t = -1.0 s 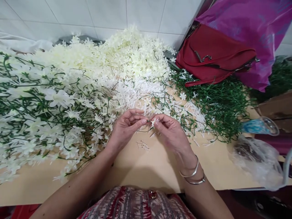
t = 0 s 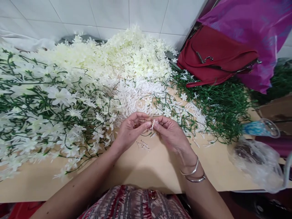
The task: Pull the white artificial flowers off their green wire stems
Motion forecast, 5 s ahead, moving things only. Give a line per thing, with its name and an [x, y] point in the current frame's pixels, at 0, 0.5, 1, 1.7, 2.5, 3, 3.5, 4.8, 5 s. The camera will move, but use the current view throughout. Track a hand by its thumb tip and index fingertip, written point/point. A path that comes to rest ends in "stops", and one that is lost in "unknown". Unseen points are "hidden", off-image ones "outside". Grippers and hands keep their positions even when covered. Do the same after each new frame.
white artificial flower: [153, 124] [154, 124] [152, 126] [148, 122] [146, 123] [138, 129] stops
green wire stem: [147, 133] [146, 133] [147, 135] [140, 137] [136, 144] [132, 143] stops
left hand: [152, 122]/[150, 119] [150, 123]/[149, 123] [151, 124]/[149, 128] [146, 122]/[143, 126] [144, 120]/[148, 116] [140, 113]/[136, 113] [143, 113]/[139, 113] [147, 118]/[149, 118] [148, 119]/[151, 117]
right hand: [152, 124]/[153, 123] [152, 124]/[154, 124] [150, 125]/[153, 126] [159, 116]/[160, 115] [151, 119]/[149, 120] [154, 120]/[153, 123] [150, 117]/[152, 111] [151, 117]/[154, 120] [151, 118]/[155, 120]

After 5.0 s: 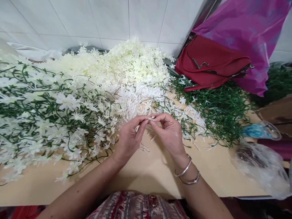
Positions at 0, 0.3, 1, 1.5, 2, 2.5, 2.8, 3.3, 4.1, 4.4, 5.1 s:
white artificial flower: [138, 132] [138, 132] [147, 138] [154, 143] [152, 138] [152, 140] [152, 140] [153, 142] [152, 141] hidden hidden
green wire stem: [132, 146] [132, 146] [139, 138] [143, 145] [142, 144] [142, 144] [143, 145] [143, 146] [143, 145] [127, 132] hidden
white artificial flower: [151, 119] [156, 116] [151, 117] [148, 127] [144, 128] [144, 131] [144, 133] [146, 130] [144, 130] [123, 109] hidden
left hand: [147, 122]/[150, 120] [135, 117]/[135, 113] [136, 138]/[137, 139] [142, 131]/[142, 132] [142, 131]/[141, 132] [142, 132]/[142, 135] [142, 133]/[141, 134] [142, 132]/[142, 134] [143, 132]/[143, 135] [122, 118]/[121, 112] [129, 92]/[139, 82]
right hand: [150, 121]/[154, 123] [156, 118]/[158, 116] [153, 119]/[154, 117] [150, 129]/[152, 126] [144, 130]/[147, 128] [143, 132]/[147, 131] [142, 133]/[146, 133] [145, 133]/[144, 126] [143, 132]/[145, 130] [159, 116]/[161, 116] [161, 116]/[158, 117]

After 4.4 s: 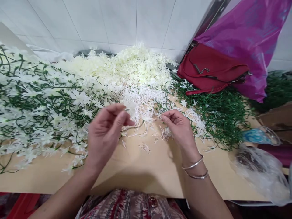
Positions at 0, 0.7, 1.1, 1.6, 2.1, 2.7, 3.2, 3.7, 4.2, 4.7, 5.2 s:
white artificial flower: hidden hidden [156, 115] [155, 117] [152, 117] [152, 117] [155, 122] [162, 125] [155, 115] [150, 113] [153, 112]
left hand: [128, 114]/[128, 110] [137, 91]/[146, 84] [151, 119]/[158, 113] [151, 119]/[157, 112] [148, 116]/[151, 116] [148, 117]/[151, 119] [149, 121]/[158, 119] [156, 123]/[163, 124] [151, 116]/[154, 115] [147, 113]/[150, 111] [149, 113]/[151, 114]
right hand: [161, 116]/[163, 117] [163, 117]/[160, 118] [161, 116]/[160, 117] [161, 117]/[158, 117] [152, 119]/[152, 118] [154, 118]/[153, 122] [157, 117]/[154, 119] [162, 125]/[155, 121] [160, 116]/[156, 116] [164, 115]/[161, 115] [162, 120]/[156, 116]

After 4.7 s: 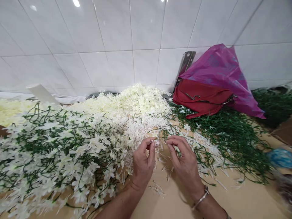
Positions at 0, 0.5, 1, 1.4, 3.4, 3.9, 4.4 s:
white artificial flower: [156, 143] [158, 141] [158, 142] [158, 142] [157, 142] [154, 140] [162, 143]
left hand: [153, 143]/[155, 140] [155, 143]/[157, 143] [157, 144]/[159, 144] [155, 142]/[159, 140] [154, 141]/[158, 141] [151, 139]/[152, 136] [160, 146]/[161, 140]
right hand: [170, 144]/[167, 144] [169, 149]/[162, 145] [169, 147]/[162, 143] [166, 149]/[161, 147] unknown

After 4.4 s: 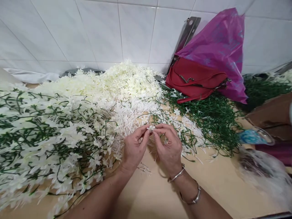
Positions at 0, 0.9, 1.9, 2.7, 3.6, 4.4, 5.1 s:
white artificial flower: [151, 128] [153, 128] [155, 128] [153, 132] [152, 134] [144, 141] [136, 148]
green wire stem: hidden hidden hidden hidden hidden [139, 113] [132, 154]
left hand: [149, 131]/[150, 126] [150, 132]/[154, 128] [138, 126]/[137, 120] [144, 130]/[148, 125] unknown
right hand: [155, 131]/[154, 132] [155, 132]/[153, 132] [155, 129]/[158, 130] [155, 133]/[156, 135] [155, 132]/[154, 134] [147, 113]/[146, 117] [135, 148]/[138, 149]

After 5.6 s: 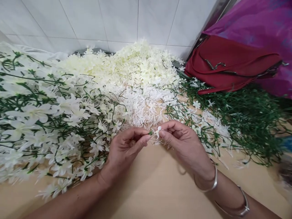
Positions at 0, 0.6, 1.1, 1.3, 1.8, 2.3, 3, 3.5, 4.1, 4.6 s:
white artificial flower: [158, 131] [156, 134] [154, 137] [153, 137] [153, 136] [154, 134] [153, 136] [146, 127] [154, 135] [167, 153]
green wire stem: [151, 133] [152, 139] [151, 143] [151, 144] [151, 144] [151, 145] [150, 143] [142, 144] [143, 168] [157, 152]
left hand: [149, 137]/[148, 136] [151, 138]/[153, 139] [150, 138]/[151, 143] [149, 139]/[150, 145] [147, 137]/[149, 143] [147, 136]/[150, 139] [148, 138]/[150, 143] [138, 131]/[142, 133] [145, 140]/[149, 139] [160, 156]/[162, 151]
right hand: [157, 131]/[159, 132] [155, 133]/[158, 134] [153, 136]/[156, 137] [152, 137]/[155, 138] [152, 136]/[154, 136] [154, 135]/[156, 135] [152, 136]/[154, 138] [151, 140]/[150, 134] [149, 139]/[147, 142] [165, 121]/[162, 125]

